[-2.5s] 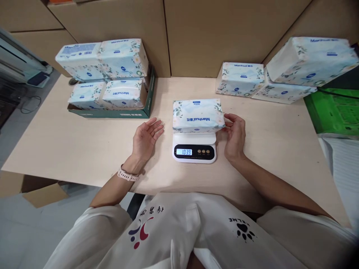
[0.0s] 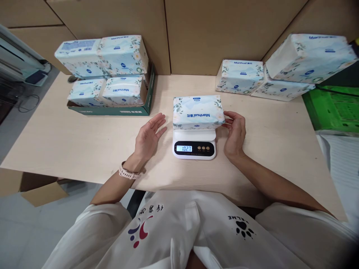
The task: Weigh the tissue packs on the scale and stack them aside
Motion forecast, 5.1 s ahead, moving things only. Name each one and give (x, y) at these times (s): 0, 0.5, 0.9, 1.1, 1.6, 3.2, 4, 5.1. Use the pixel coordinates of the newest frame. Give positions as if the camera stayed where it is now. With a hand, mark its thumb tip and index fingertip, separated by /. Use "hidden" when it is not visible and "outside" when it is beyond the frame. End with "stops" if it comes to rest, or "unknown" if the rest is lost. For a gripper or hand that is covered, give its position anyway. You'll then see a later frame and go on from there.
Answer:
floral Manhua tissue pack: (198, 112) (198, 112) (198, 112) (199, 112) (170, 91) (112, 74) stops
floral Manhua tissue pack: (240, 77) (240, 77) (240, 77) (240, 77) (240, 77) (232, 73) (223, 50) (196, 112)
left hand: (150, 120)/(163, 115) (151, 120)/(163, 115) (153, 121)/(165, 115) (167, 125)/(174, 111) (139, 114)/(137, 88) (219, 63)/(215, 70) (183, 69)/(182, 53) (170, 129)/(170, 114)
right hand: (238, 118)/(226, 114) (240, 117)/(227, 115) (239, 118)/(224, 117) (234, 120)/(219, 115) (191, 122)/(194, 92) (235, 96)/(240, 90) (261, 82)/(252, 62) (228, 125)/(220, 112)

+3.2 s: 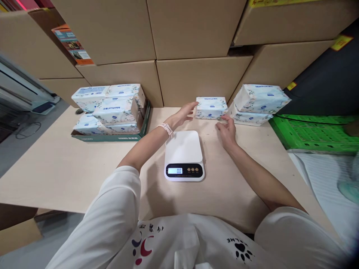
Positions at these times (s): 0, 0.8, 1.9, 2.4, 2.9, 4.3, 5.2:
floral Manhua tissue pack: (211, 108) (195, 99) (184, 138) (185, 138) (185, 138) (185, 138) (178, 132)
left hand: (198, 101)/(198, 105) (169, 110)/(169, 100) (161, 153)/(162, 140) (144, 142)/(150, 139) (146, 144)/(155, 141) (147, 145)/(156, 140) (161, 153)/(158, 130)
right hand: (216, 124)/(220, 118) (223, 119)/(217, 105) (209, 149)/(203, 138) (221, 141)/(212, 138) (219, 142)/(211, 139) (219, 143)/(210, 139) (196, 147)/(191, 136)

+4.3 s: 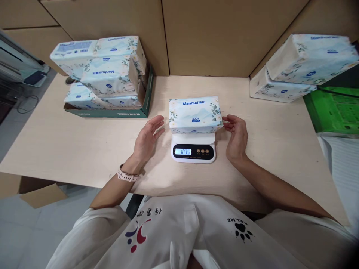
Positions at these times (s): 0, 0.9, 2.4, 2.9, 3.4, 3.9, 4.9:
floral Manhua tissue pack: (195, 115) (190, 106) (56, 79) stops
floral Manhua tissue pack: (311, 59) (311, 59) (311, 59) (309, 59) (333, 5) (197, 109) (197, 117)
left hand: (151, 122)/(161, 117) (169, 133)/(164, 103) (56, 24)/outside (286, 41)/(283, 49) (292, 11)/(291, 4) (168, 119)/(166, 107) (155, 118)/(156, 116)
right hand: (239, 121)/(227, 117) (212, 126)/(205, 112) outside outside/(325, 57) outside/(349, 26) (215, 139)/(224, 111) (242, 125)/(233, 116)

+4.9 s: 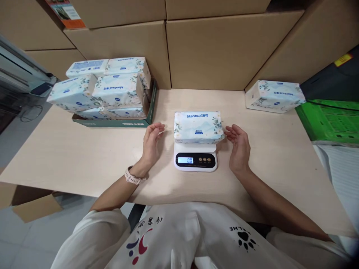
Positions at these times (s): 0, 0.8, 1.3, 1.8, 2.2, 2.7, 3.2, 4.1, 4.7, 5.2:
floral Manhua tissue pack: (198, 127) (198, 127) (198, 127) (198, 127) (198, 127) (198, 127) (198, 127) (194, 121) (3, 16) (77, 53)
left hand: (159, 128)/(160, 126) (160, 128)/(165, 128) (160, 128)/(165, 128) (160, 129)/(165, 128) (161, 129)/(166, 129) (161, 129)/(168, 130) (165, 131)/(170, 130) (169, 140)/(167, 127) outside (64, 30)/(34, 14)
right hand: (241, 135)/(232, 126) (242, 136)/(230, 129) (242, 136)/(229, 130) (242, 136)/(229, 130) (241, 137)/(228, 131) (241, 137)/(226, 132) (240, 138)/(224, 132) (220, 140)/(217, 123) (191, 139)/(187, 120) (247, 121)/(248, 109)

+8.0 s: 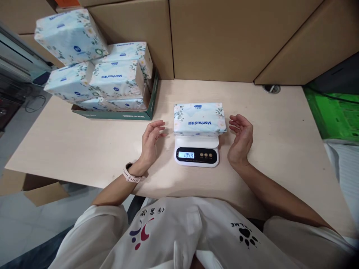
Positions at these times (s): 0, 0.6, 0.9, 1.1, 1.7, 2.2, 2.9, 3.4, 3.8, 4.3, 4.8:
floral Manhua tissue pack: (199, 119) (199, 119) (199, 119) (199, 119) (199, 119) (198, 119) outside (115, 38) (113, 33) stops
left hand: (158, 127)/(161, 123) (159, 127)/(163, 122) (160, 128)/(164, 123) (160, 128)/(165, 123) (160, 128)/(165, 123) (172, 143)/(174, 121) outside (101, 46)/(83, 30) (79, 80)/(75, 73) (90, 75)/(84, 66) (101, 90)/(98, 86)
right hand: (245, 128)/(236, 116) (244, 129)/(233, 117) (243, 129)/(233, 118) (243, 129)/(233, 118) (244, 129)/(230, 121) (227, 132)/(219, 124) (136, 8)/outside (136, 41)/(144, 36) (143, 72)/(141, 73) (138, 64)/(136, 61) (136, 79)/(137, 79)

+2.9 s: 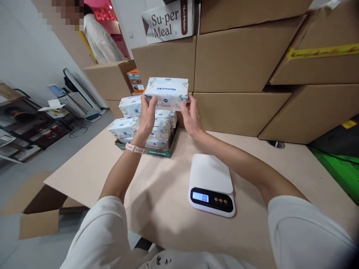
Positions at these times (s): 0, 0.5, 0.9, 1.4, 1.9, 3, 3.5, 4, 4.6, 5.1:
floral Manhua tissue pack: (160, 129) (160, 129) (160, 129) (160, 129) (154, 130) (222, 160) (213, 165) stops
floral Manhua tissue pack: (167, 93) (162, 107) stops
left hand: (156, 96)/(153, 94) (153, 110)/(146, 103) (134, 126)/(133, 122) (140, 123)/(139, 118) (143, 132)/(142, 129) (197, 183)/(196, 161) (194, 180)/(195, 163) (176, 162)/(176, 159) (177, 163)/(179, 161) (177, 163)/(180, 160)
right hand: (181, 103)/(183, 94) (174, 110)/(177, 106) (174, 125)/(172, 125) (171, 119)/(170, 118) (168, 128)/(168, 128) (250, 179)/(246, 164) (238, 177)/(233, 168) (263, 177)/(250, 173) stops

